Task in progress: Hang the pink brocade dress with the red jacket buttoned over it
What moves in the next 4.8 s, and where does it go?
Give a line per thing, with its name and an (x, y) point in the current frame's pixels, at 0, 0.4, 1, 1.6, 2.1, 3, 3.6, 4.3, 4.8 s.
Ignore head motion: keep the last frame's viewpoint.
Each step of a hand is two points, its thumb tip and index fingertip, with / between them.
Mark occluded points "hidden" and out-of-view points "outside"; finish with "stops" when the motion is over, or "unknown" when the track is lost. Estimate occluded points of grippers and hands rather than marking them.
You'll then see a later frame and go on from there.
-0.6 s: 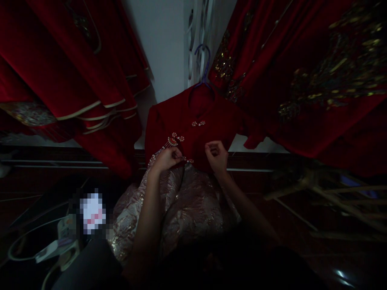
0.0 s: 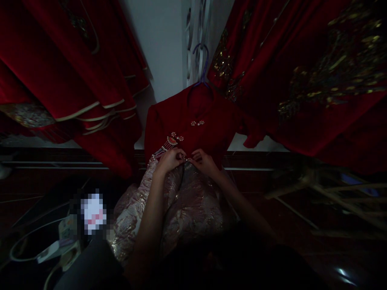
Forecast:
red jacket: (192, 130) (192, 131) (192, 131) (193, 131) (194, 132) (197, 133) (198, 135) (201, 134) (202, 136)
left hand: (184, 161)/(186, 157) (185, 162)/(186, 159) (188, 161)/(185, 159) (190, 159)/(186, 157) (175, 140)/(177, 138) (202, 125)/(203, 117) (199, 128)/(198, 127) (199, 128)/(200, 130) (195, 126)/(201, 131)
right hand: (191, 161)/(192, 157) (191, 161)/(193, 159) (191, 161)/(193, 160) (191, 161)/(193, 161) (193, 171)/(195, 169) (195, 172)/(198, 170) (197, 172)/(199, 170) (202, 159)/(201, 158) (201, 112)/(203, 106)

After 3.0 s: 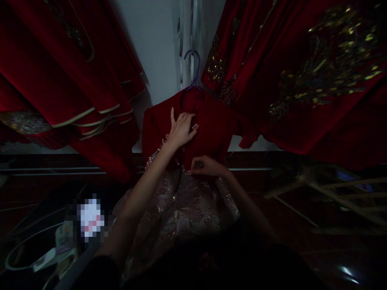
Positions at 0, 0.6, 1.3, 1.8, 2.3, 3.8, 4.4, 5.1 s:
red jacket: (190, 135) (193, 137) (195, 136) (197, 138) (194, 138) (192, 109) (193, 111) (153, 146)
pink brocade dress: (177, 211) (177, 211) (177, 211) (177, 211) (177, 211) (177, 211) (177, 211) (181, 191)
left hand: (196, 127)/(197, 119) (194, 130)/(193, 129) (193, 130)/(194, 132) (189, 128)/(195, 133) (195, 129)/(195, 126) unknown
right hand: (190, 173)/(193, 171) (192, 173)/(194, 171) (196, 160)/(196, 160) (193, 114)/(196, 109) (192, 98)/(193, 100) (207, 111)/(216, 109) (218, 111)/(226, 113) (238, 109)/(236, 109)

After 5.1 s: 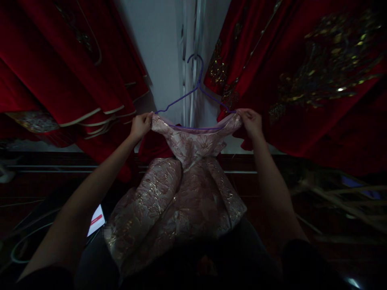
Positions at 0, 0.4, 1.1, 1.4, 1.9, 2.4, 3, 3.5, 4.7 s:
red jacket: (154, 145) (154, 145) (154, 145) (154, 145) (154, 145) (154, 145) (154, 145) (154, 145) (153, 136)
left hand: (153, 114)/(153, 122) (175, 131)/(174, 137) (193, 146)/(193, 143) (186, 144)/(189, 141) (194, 142)/(196, 142) (182, 125)/(182, 128) (144, 119)/(146, 128) (162, 107)/(162, 113) (149, 102)/(151, 108)
right hand: (239, 112)/(237, 112) (228, 137)/(226, 138) (245, 135)/(242, 136) (242, 130)/(240, 130) (233, 111)/(231, 114) (225, 106)/(222, 103) (226, 104)/(223, 102) (225, 104)/(222, 103) (223, 106)/(221, 105)

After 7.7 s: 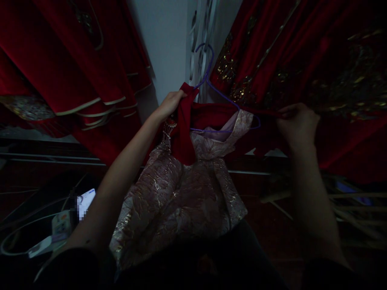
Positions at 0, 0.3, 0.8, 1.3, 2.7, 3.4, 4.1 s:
red jacket: (190, 119) (195, 117) (191, 116) (192, 123) (196, 123) (196, 127) (197, 127)
left hand: (184, 89)/(186, 98) (179, 108)/(186, 106) (186, 147)/(187, 147) (188, 108)/(185, 97) (192, 120)/(188, 101) (195, 131)/(194, 126) (196, 133)/(199, 131)
right hand: (277, 119)/(280, 112) (263, 115)/(263, 119) (208, 133)/(208, 119) (241, 144)/(240, 129) (214, 137)/(218, 124) (204, 139)/(200, 124) (205, 134)/(201, 123)

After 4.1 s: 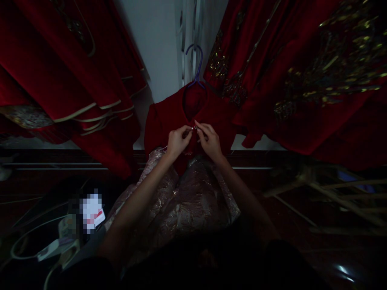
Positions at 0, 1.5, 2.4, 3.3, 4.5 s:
left hand: (191, 132)/(194, 129) (195, 131)/(193, 131) (195, 134)/(199, 129) (210, 158)/(203, 156) (179, 142)/(173, 137)
right hand: (199, 131)/(195, 121) (198, 129)/(195, 120) (202, 145)/(211, 129) (211, 131)/(215, 126) (188, 150)/(189, 145)

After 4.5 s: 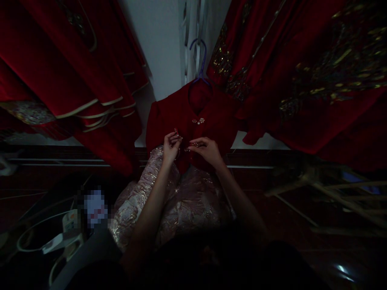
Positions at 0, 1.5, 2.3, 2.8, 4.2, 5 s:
left hand: (181, 140)/(175, 134) (178, 135)/(177, 133) (189, 159)/(186, 152) unknown
right hand: (190, 149)/(191, 143) (183, 133)/(180, 129) (193, 152)/(192, 146) (187, 157)/(190, 154) (197, 149)/(198, 147) (199, 150)/(200, 147)

